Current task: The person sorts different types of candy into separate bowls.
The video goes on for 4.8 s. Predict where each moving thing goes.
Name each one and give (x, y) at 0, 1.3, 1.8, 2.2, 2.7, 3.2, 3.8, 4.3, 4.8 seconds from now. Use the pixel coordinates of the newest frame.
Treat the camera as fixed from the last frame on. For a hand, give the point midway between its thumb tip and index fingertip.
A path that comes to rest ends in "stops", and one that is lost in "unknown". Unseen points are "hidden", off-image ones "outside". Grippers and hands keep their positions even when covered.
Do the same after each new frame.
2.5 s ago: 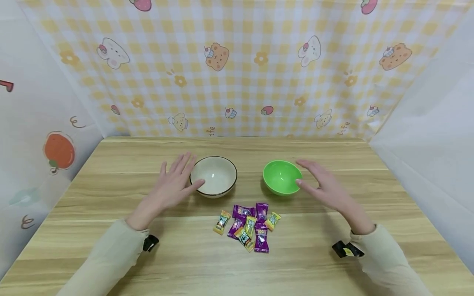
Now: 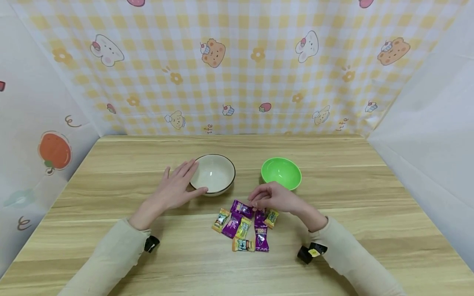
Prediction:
yellow-green wrapped candy: (243, 229) (246, 227) (248, 210) (242, 180) (209, 179) stops
right hand: (248, 206) (241, 232) (242, 212) (238, 180) (224, 168) (236, 197) (241, 243) stops

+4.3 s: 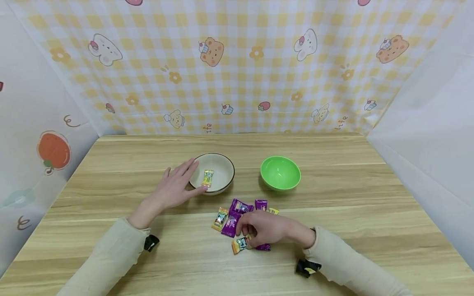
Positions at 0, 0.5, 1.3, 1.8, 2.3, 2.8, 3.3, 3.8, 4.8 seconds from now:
yellow wrapped candy with dark print: (242, 243) (242, 238) (245, 205) (238, 171) (214, 181) stops
right hand: (240, 243) (240, 242) (245, 206) (236, 174) (226, 167) (245, 189) (264, 214) (267, 217) (270, 218)

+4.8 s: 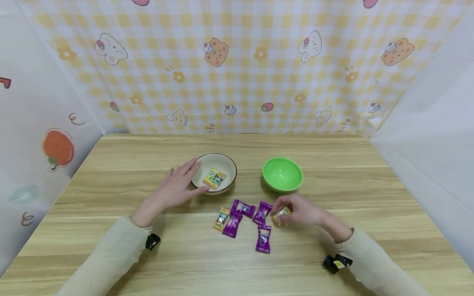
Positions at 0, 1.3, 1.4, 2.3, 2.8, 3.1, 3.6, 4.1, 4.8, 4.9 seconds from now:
yellow-green wrapped candy: (281, 215) (237, 167) (232, 165) (216, 174) stops
yellow wrapped candy with dark print: (221, 218) (221, 218) (221, 218) (221, 218) (221, 218) (221, 219) (221, 218) (222, 218) (227, 211) (229, 208)
right hand: (271, 219) (232, 159) (228, 155) (234, 195) (222, 208) (217, 209) (216, 213) (219, 219) (226, 210) (229, 207)

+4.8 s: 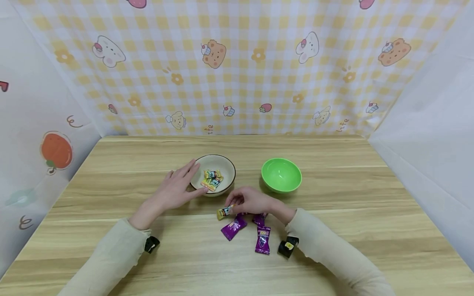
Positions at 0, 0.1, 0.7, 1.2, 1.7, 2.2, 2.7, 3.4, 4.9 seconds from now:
yellow wrapped candy with dark print: (226, 212) (228, 210) (243, 183) (223, 170) (214, 174) stops
right hand: (225, 211) (228, 209) (242, 184) (229, 167) (239, 173) (273, 174) (285, 176) unknown

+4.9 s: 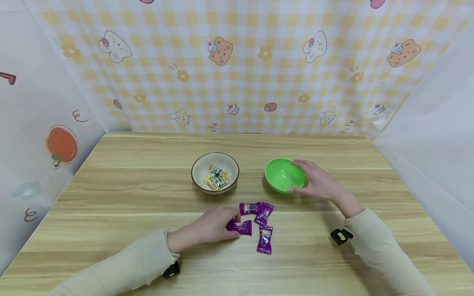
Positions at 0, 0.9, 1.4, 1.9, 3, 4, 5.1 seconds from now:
purple wrapped candy: (239, 227) (239, 215) (256, 185) (271, 176) (283, 182) stops
purple wrapped candy: (250, 208) (250, 208) (250, 208) (250, 208) (250, 208) (250, 209) (263, 183)
left hand: (237, 232) (244, 220) (254, 189) (269, 179) (255, 206) (248, 214) (263, 187)

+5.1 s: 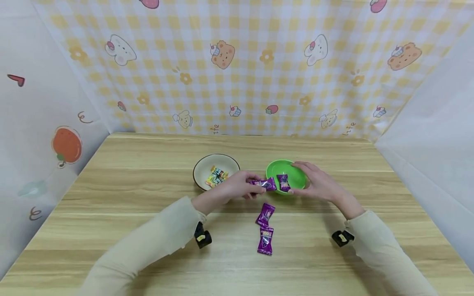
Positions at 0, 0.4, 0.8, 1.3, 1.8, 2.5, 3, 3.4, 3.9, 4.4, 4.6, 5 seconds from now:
purple wrapped candy: (264, 184) (272, 174) (281, 176) (284, 184) stops
purple wrapped candy: (265, 215) (265, 215) (265, 215) (265, 215) (265, 215) (267, 214) (264, 208) (256, 213) (259, 197) (267, 185) (272, 179) (280, 169)
left hand: (264, 188) (272, 179) (280, 170) (278, 181) (264, 210) (270, 208) (266, 212) (258, 215) (261, 198) (270, 184) (274, 176) (280, 168)

